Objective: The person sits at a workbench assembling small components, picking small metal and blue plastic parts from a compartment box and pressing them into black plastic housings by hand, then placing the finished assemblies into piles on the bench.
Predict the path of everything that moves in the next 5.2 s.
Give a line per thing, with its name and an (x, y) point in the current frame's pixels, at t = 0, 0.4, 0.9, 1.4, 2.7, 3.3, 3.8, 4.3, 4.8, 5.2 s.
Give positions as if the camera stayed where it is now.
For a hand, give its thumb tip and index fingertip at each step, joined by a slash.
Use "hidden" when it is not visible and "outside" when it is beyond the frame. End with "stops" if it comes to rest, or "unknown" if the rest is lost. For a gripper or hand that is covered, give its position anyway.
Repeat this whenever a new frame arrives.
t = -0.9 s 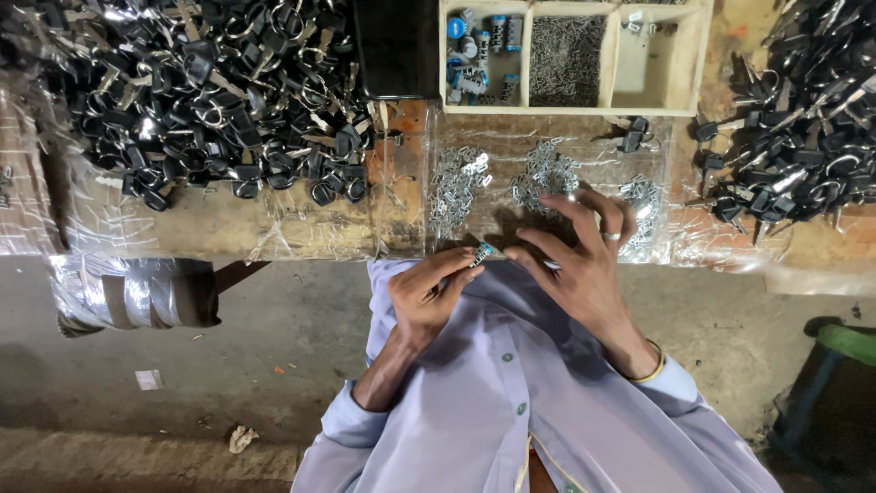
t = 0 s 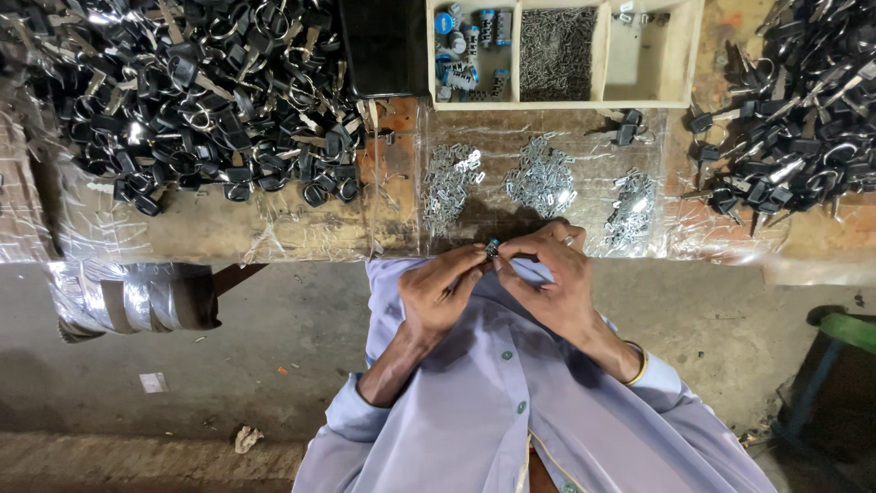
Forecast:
black-headed keys on a ring: (627, 127) (627, 127) (627, 127) (627, 127) (632, 127) (522, 260) (525, 246) (518, 250) hidden hidden
left hand: (479, 266)/(477, 252) (490, 272)/(487, 261) (482, 266)/(471, 251) (485, 264)/(474, 247) (495, 262)/(496, 246) (492, 265)/(479, 256) (491, 248)/(453, 251) (492, 255)/(453, 257) (499, 279)/(476, 271) (454, 243)/(448, 235)
right hand: (501, 263)/(504, 247) (525, 263)/(531, 241) (526, 272)/(550, 236) (536, 272)/(539, 260) (613, 153)/(633, 131) (514, 266)/(527, 255) (523, 254)/(532, 242) (522, 267)/(515, 258) outside (692, 115)/(703, 88)

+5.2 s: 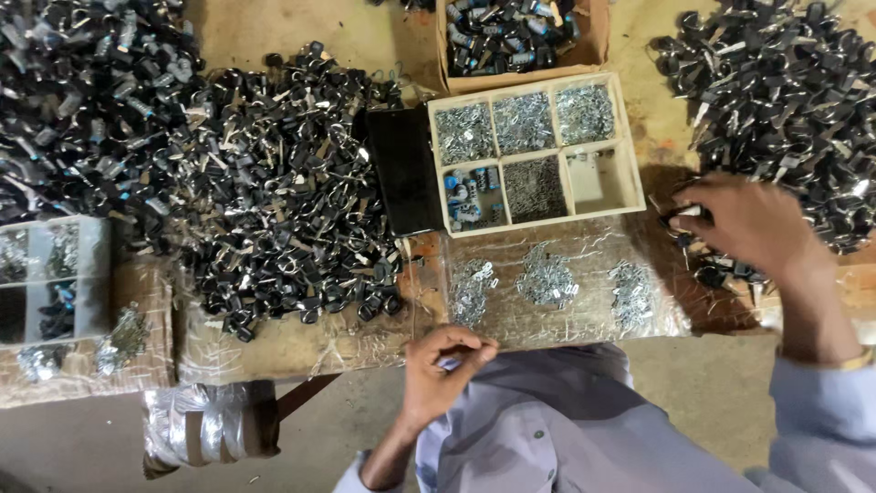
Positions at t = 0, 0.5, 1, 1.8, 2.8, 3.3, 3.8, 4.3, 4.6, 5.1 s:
small metal lock cylinder with blue cap: hidden hidden hidden (522, 199) (526, 205) (524, 195) (525, 200) (523, 210) (522, 216) (525, 217)
black-headed keys on a ring: hidden hidden (681, 218) (699, 241) (608, 253) hidden hidden hidden hidden hidden
left hand: (487, 350)/(481, 343) (483, 232)/(477, 224) (494, 211)/(488, 203) (532, 212)/(528, 190) (527, 213)/(526, 197) (526, 207)/(524, 191) (528, 214)/(522, 189) (525, 222)/(517, 199) (528, 226)/(516, 207) (532, 225)/(522, 207)
right hand: (676, 216)/(679, 194) (692, 241)/(696, 219) (662, 244)/(658, 227) (687, 251)/(695, 235) (619, 266)/(627, 255) (590, 226)/(591, 212) (550, 201)/(547, 189) (546, 202)/(539, 199) (538, 208)/(529, 205) (539, 217)/(528, 207)

